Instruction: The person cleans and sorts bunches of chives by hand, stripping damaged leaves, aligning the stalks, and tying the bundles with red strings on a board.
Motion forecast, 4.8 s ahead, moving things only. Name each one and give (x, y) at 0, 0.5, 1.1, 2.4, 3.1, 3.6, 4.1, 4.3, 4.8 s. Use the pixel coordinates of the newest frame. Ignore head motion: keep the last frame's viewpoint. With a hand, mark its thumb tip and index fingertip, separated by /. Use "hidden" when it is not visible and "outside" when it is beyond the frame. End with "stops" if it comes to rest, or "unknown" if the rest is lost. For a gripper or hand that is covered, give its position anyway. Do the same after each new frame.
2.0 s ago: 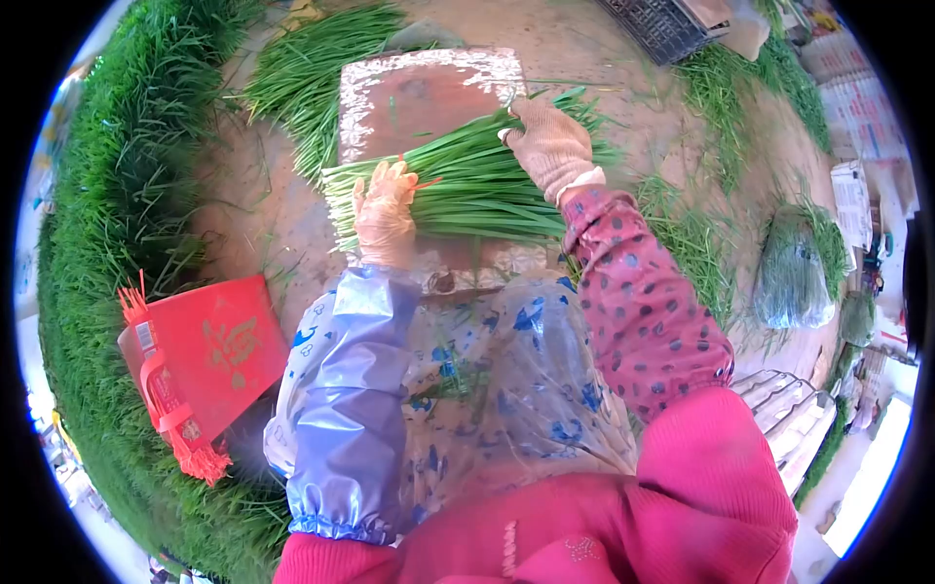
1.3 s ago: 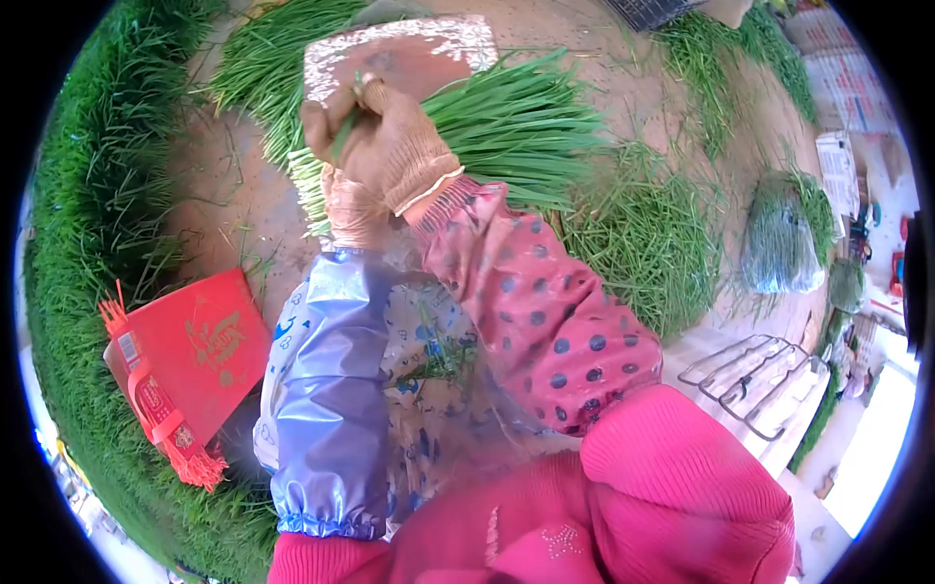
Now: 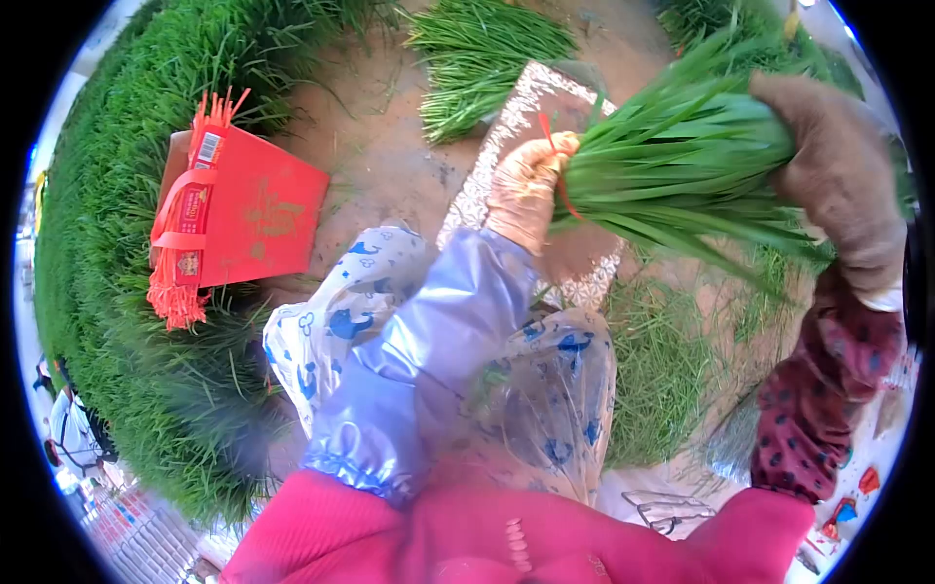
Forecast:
chive bundle tied with red string: (657, 161) (633, 159) (614, 192) (605, 196) (581, 123) (145, 305) (233, 420) (244, 429) (214, 350)
left hand: (567, 155)/(573, 145) (549, 156)/(553, 150) (558, 182)/(560, 174) (565, 181)/(564, 148) (517, 143)/(508, 97) (210, 358)/(132, 306) (290, 450)/(282, 435) (290, 453)/(283, 445) (249, 371)/(241, 365)
right hand: (757, 161)/(742, 92) (727, 167)/(712, 109) (577, 179)/(574, 176) (555, 244)/(553, 253) (660, 127)/(648, 108) (192, 310)/(189, 250) (264, 438)/(252, 417) (255, 415)/(239, 390) (255, 387)/(224, 358)

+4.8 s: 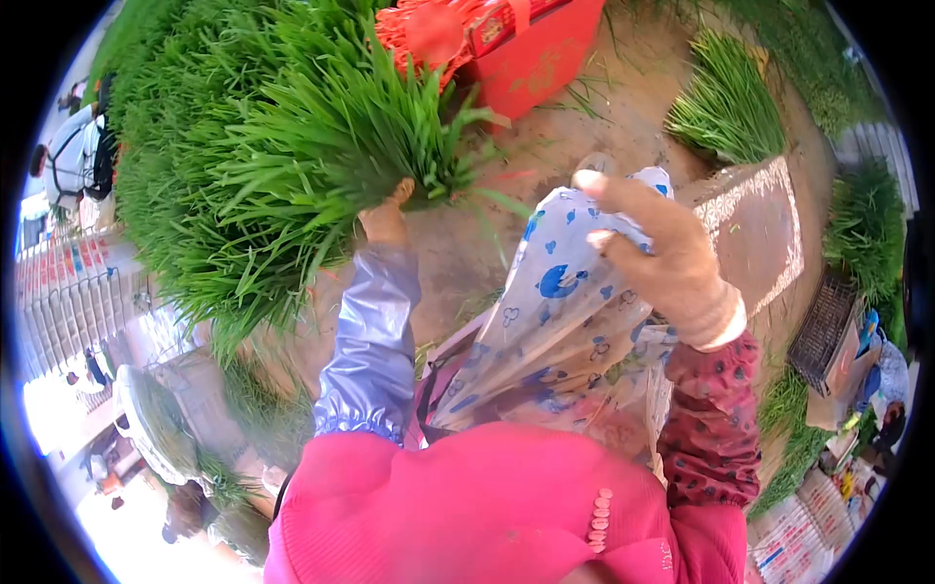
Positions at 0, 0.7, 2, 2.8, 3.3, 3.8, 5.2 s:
loose bunch of chives: hidden hidden hidden (716, 150) (709, 152) (724, 147) (819, 328)
left hand: (401, 188)/(393, 176) (400, 199)/(383, 177) (642, 153)/(667, 116) (682, 149)/(701, 111) (676, 136)/(686, 118) (698, 140)/(697, 139) (743, 328)/(782, 275)
right hand: (606, 243)/(597, 186) (716, 302)/(723, 276) (773, 221)/(792, 204) (763, 221)/(774, 210) (760, 221)/(772, 211) (762, 219)/(774, 213) (819, 336)/(819, 316)

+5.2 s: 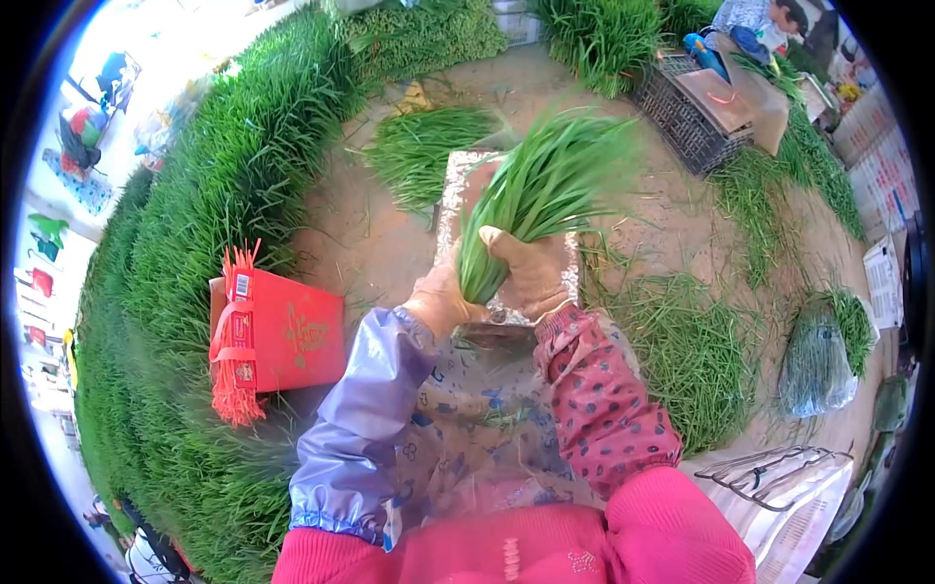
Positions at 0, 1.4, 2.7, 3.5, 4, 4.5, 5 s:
loose bunch of chives: (533, 197) (514, 192) (447, 299) (477, 310) (514, 351) (507, 349) (495, 373)
left hand: (483, 313)/(463, 241) (521, 319)/(511, 278) (462, 289)/(469, 276) (499, 380)/(510, 348) (525, 442)/(548, 395) (515, 427)/(525, 404) (463, 447)/(476, 425)
right hand: (489, 232)/(488, 215) (490, 187)/(493, 181) (570, 402)/(575, 373) (534, 320)/(544, 308) (560, 288)/(566, 285) (562, 297)/(569, 265) (637, 284)/(629, 274)

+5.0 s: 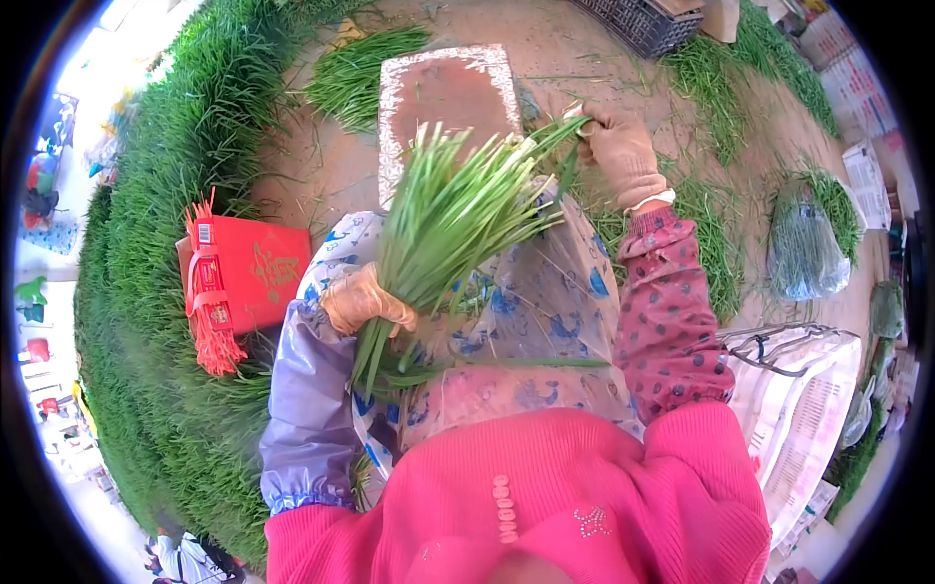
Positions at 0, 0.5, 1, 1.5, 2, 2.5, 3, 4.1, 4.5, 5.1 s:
loose bunch of chives: (438, 226) (448, 220) (453, 193) (482, 185) (504, 206) (508, 229) (503, 243) (497, 249) (514, 249) (496, 238)
left hand: (421, 316)/(433, 293) (419, 311)/(437, 268) (425, 279)/(443, 229) (421, 255)/(424, 229) (420, 254)/(455, 202) (442, 260)/(475, 201) (440, 239)/(496, 200) (404, 241)/(478, 203) (419, 232)/(494, 199) (398, 224)/(452, 181)
right hand: (576, 120)/(567, 115) (566, 157)/(561, 139) (615, 102)/(600, 104) (674, 101)/(669, 102) (613, 153)/(606, 147) (594, 189)/(602, 176) (616, 205)/(624, 170) (726, 155)/(717, 161) (571, 170)/(579, 160) (610, 205)/(584, 179)

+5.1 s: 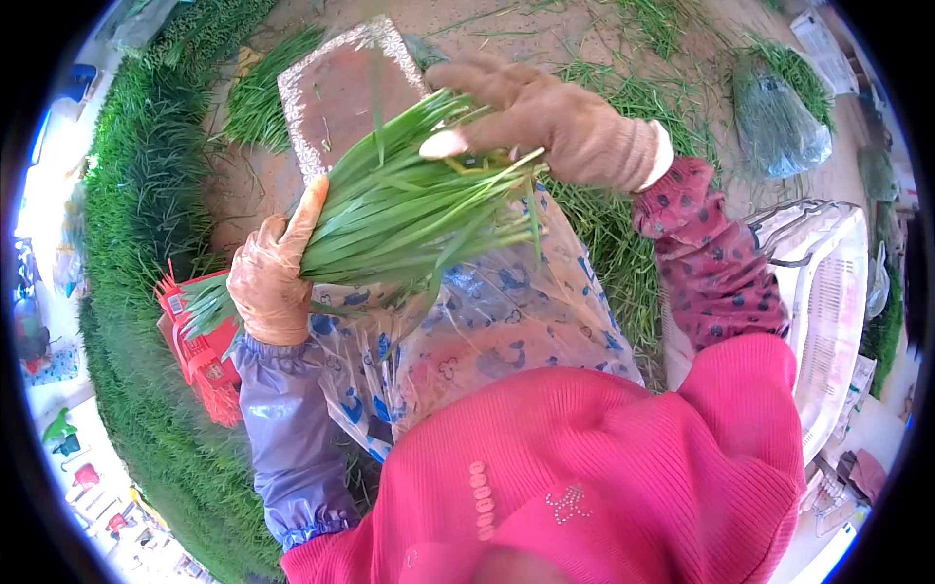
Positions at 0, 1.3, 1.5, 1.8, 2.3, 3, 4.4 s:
loose bunch of chives: (394, 216) (368, 227) (362, 228) (366, 231) (361, 249) (358, 251) (345, 258)
left hand: (297, 240)/(323, 180) (344, 314)/(342, 284) (332, 322)/(340, 268) (335, 326)/(339, 290) (332, 339)/(333, 290) (333, 349)/(331, 285) (334, 367)/(331, 313)
right hand: (503, 135)/(451, 121) (373, 115)/(346, 88) (371, 109)/(350, 94) (390, 62)/(367, 62) (386, 162)/(364, 129) (458, 8)/outside (452, 144)/(440, 113)

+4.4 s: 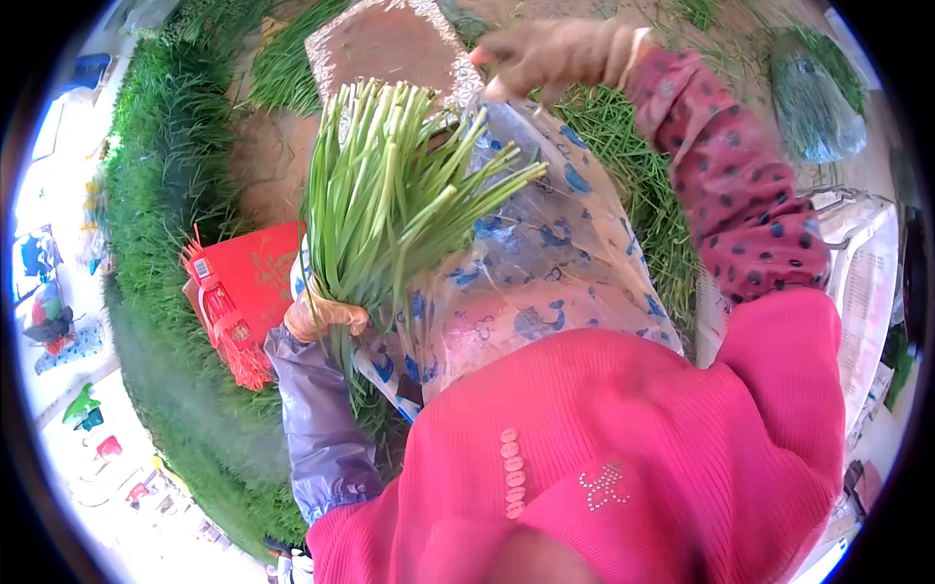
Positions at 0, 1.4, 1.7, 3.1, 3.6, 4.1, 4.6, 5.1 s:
loose bunch of chives: (380, 212) (307, 195) (306, 205) (477, 235) (484, 236) (483, 232) (483, 234) (503, 240)
left hand: (365, 324)/(364, 268) (345, 270)/(354, 237) (350, 299)/(350, 245) (466, 302)/(473, 248) (490, 305)/(488, 259) (491, 298)/(482, 244) (496, 297)/(483, 240) (501, 297)/(495, 242)
right hand: (494, 92)/(480, 64) (333, 179)/(374, 170) (434, 127)/(425, 144) (538, 68)/(511, 86) (564, 124)/(561, 108) (545, 109)/(536, 91) (487, 168)/(470, 121) (469, 89)/(457, 56)

